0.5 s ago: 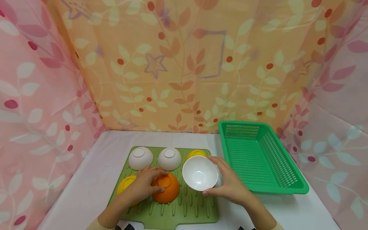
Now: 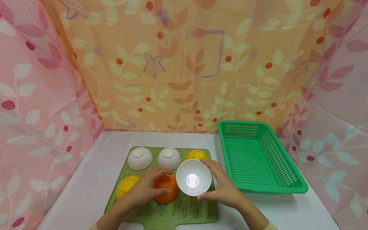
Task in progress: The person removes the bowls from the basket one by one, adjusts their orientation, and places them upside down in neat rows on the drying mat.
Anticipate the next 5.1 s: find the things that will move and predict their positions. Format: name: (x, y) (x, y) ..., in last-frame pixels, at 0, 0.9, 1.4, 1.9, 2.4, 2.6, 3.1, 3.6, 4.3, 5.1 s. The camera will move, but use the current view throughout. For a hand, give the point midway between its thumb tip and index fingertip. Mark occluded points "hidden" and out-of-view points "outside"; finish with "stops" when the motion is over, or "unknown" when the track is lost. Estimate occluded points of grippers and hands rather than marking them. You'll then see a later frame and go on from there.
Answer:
white bowl: (193, 178) (189, 181) (185, 178) (186, 179) (187, 181) (187, 181) (186, 180) (192, 177) (197, 181) (198, 185)
left hand: (171, 183) (177, 184) (174, 181) (176, 187) (178, 189) (178, 187) (176, 183) (183, 178) (187, 180) (189, 186)
right hand: (197, 180) (195, 183) (199, 173) (197, 176) (195, 180) (195, 181) (195, 180) (200, 180) (203, 184) (203, 188)

